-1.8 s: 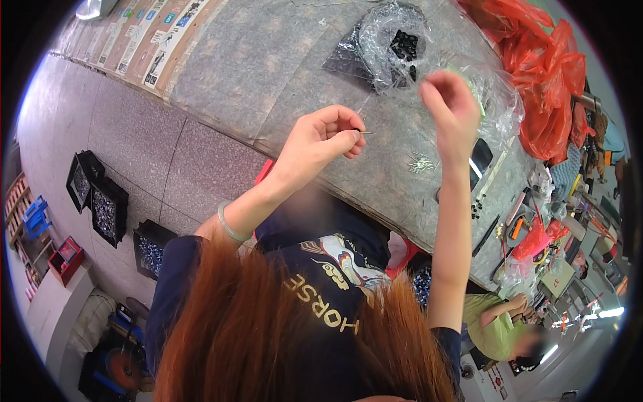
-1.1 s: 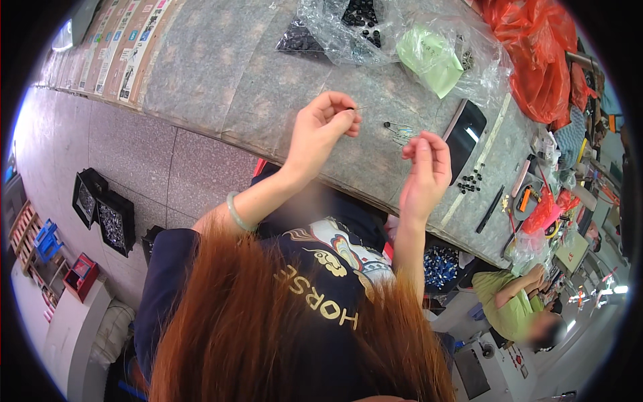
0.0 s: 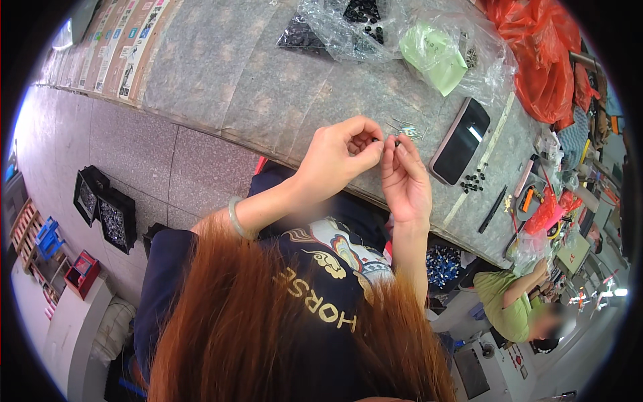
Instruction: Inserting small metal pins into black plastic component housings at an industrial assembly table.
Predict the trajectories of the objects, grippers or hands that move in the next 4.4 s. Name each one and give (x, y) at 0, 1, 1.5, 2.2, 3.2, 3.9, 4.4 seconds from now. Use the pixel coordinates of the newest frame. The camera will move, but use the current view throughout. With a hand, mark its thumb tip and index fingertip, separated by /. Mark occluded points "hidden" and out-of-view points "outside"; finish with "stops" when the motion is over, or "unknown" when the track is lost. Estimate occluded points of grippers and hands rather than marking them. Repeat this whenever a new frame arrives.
black plastic housing with metal pins: (376, 141) (342, 147) (371, 159) (374, 166) (380, 165) stops
small black plastic housing: (397, 144) (366, 164) (393, 170) hidden (397, 166) (396, 172) (393, 167)
left hand: (377, 142)/(378, 135) (336, 151)/(341, 143) (359, 155)/(370, 152) (363, 160)/(373, 161) (373, 168)/(375, 160) (381, 172)/(380, 165) (380, 171)/(382, 166)
right hand: (405, 144)/(403, 132) (363, 163)/(367, 162) (398, 163)/(395, 153) (392, 171)/(395, 168) (404, 171)/(401, 154) (407, 169)/(399, 164) (398, 171)/(400, 164)

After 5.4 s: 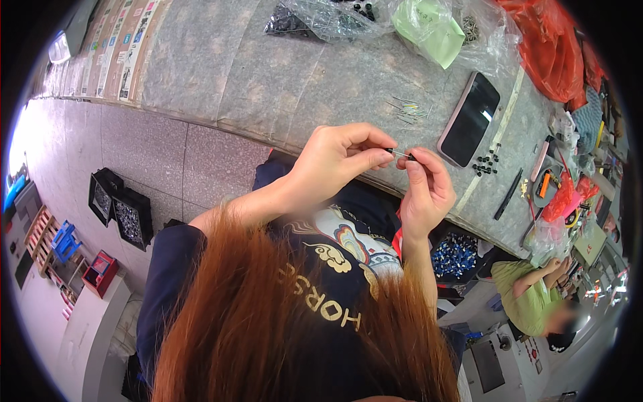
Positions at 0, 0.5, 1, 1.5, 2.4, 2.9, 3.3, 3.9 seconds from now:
black plastic housing with metal pins: (389, 151) (384, 149) (388, 157) (382, 158) (387, 164) (389, 165) (387, 157) (383, 160)
small black plastic housing: (411, 158) (403, 159) (403, 163) (398, 170) hidden hidden (399, 159) hidden
left hand: (383, 155)/(389, 146) (377, 154)/(383, 145) (381, 154)/(386, 153) (381, 148)/(376, 177) (381, 163)/(374, 172) (384, 170)/(382, 163) (382, 151)/(378, 170) (383, 156)/(380, 160)
right hand: (411, 163)/(415, 152) (402, 164)/(404, 154) (403, 168)/(405, 153) (391, 169)/(401, 162) (400, 163)/(398, 173) (405, 155)/(399, 178) (410, 155)/(396, 172) (403, 157)/(394, 175)

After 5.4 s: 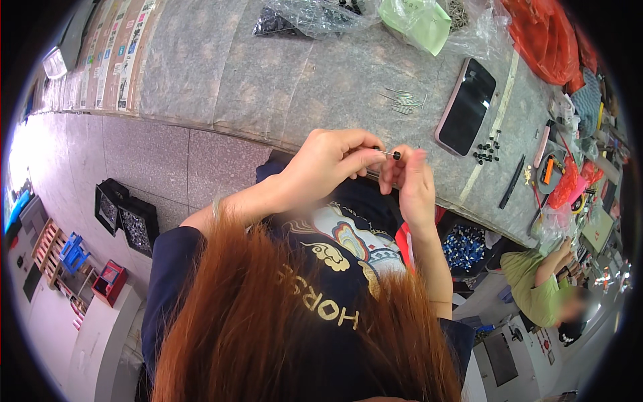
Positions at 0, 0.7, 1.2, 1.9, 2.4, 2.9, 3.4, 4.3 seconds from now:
black plastic housing with metal pins: (377, 149) (382, 154) (367, 153) hidden hidden hidden hidden (397, 182)
small black plastic housing: (397, 155) (405, 166) hidden hidden hidden hidden hidden (409, 180)
left hand: (377, 159)/(376, 152) (380, 163)/(384, 150) (354, 163)/(357, 146) (368, 164)/(372, 155) (363, 168)/(367, 160) (355, 171)/(362, 162) (361, 167)/(367, 155) (387, 185)/(394, 175)
right hand: (403, 151)/(388, 167) (400, 173)/(401, 155) (375, 163)/(370, 155) (365, 160)/(358, 161) (360, 164)/(354, 165) (360, 166)/(356, 164) (361, 164)/(355, 166) (424, 175)/(413, 171)

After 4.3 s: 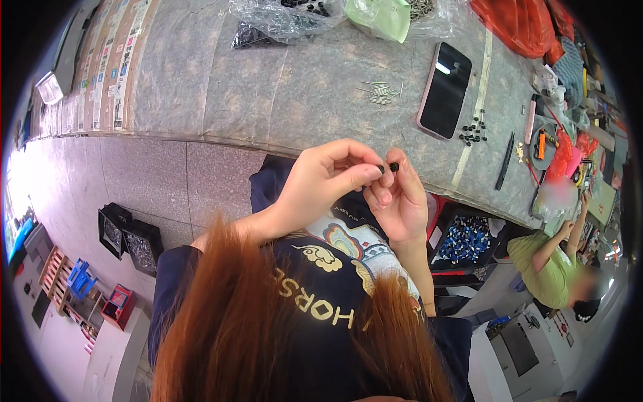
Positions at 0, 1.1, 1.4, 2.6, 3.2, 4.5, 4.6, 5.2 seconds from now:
black plastic housing with metal pins: (381, 169) hidden hidden hidden hidden (364, 158) (364, 161) (375, 166)
small black plastic housing: (394, 167) hidden hidden hidden hidden (377, 163) (382, 166) (386, 169)
left hand: (371, 172)/(377, 163) (350, 152)/(350, 152) (354, 154)/(353, 155) (355, 155)/(356, 160) (355, 162)/(356, 164) (355, 149)/(369, 151) (357, 152)/(368, 155) (365, 161)/(371, 158)
right hand: (409, 160)/(396, 157) (364, 160)/(367, 141) (357, 159)/(354, 142) (353, 163)/(348, 146) (353, 160)/(346, 151) (382, 169)/(375, 152) (384, 174)/(380, 155) (389, 176)/(383, 157)

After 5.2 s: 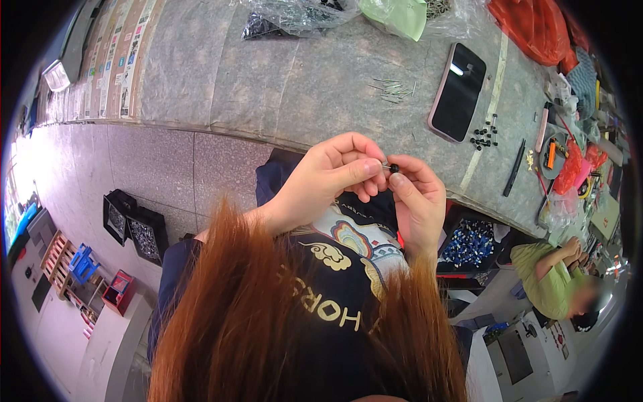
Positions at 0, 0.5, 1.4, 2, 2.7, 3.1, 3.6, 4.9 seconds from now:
black plastic housing with metal pins: (383, 165) (378, 168) (377, 122) (379, 134) (380, 136) (382, 145) (380, 143) hidden
small black plastic housing: (394, 168) (392, 170) (394, 133) (397, 137) (400, 143) (398, 149) hidden hidden
left hand: (373, 159)/(379, 156) (370, 157)/(376, 159) (372, 127)/(377, 124) (374, 138)/(380, 130) (375, 141)/(381, 133) (374, 139)/(374, 151) (375, 149)/(378, 140) (355, 139)/(362, 137)
right hand: (396, 176)/(391, 155) (397, 174)/(384, 165) (396, 139)/(395, 122) (397, 144)/(396, 131) (397, 148)/(398, 139) (390, 149)/(398, 143) (393, 151)/(392, 155) (372, 158)/(369, 155)

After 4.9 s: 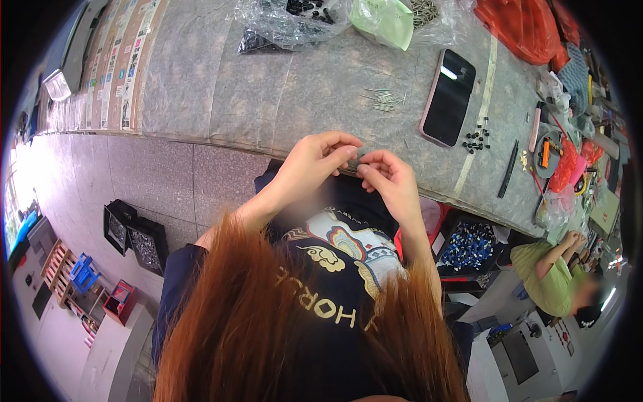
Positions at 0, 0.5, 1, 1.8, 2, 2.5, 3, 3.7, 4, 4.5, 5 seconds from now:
black plastic housing with metal pins: hidden hidden (363, 157) (375, 184) (376, 183) (381, 188) (378, 178) (383, 181) (386, 184) (378, 180) hidden
small black plastic housing: hidden hidden hidden (396, 195) (398, 193) (393, 181) (392, 186) (392, 197) (402, 187) (391, 187) hidden
left hand: (350, 148)/(356, 146) (344, 138)/(352, 138) (352, 150)/(357, 141) (372, 193)/(372, 180) (371, 191)/(372, 181) (381, 200)/(374, 183) (384, 191)/(368, 181) (379, 171)/(378, 191) (379, 173)/(374, 197) (374, 171)/(372, 191) (352, 143)/(354, 159)
right hand: (366, 166)/(364, 162) (369, 161)/(363, 159) (377, 165)/(369, 160) (397, 201)/(395, 183) (397, 199)/(397, 183) (404, 177)/(389, 172) (404, 176)/(389, 178) (408, 191)/(394, 186) (417, 178)/(402, 176) (397, 187)/(387, 178) (493, 145)/(499, 142)

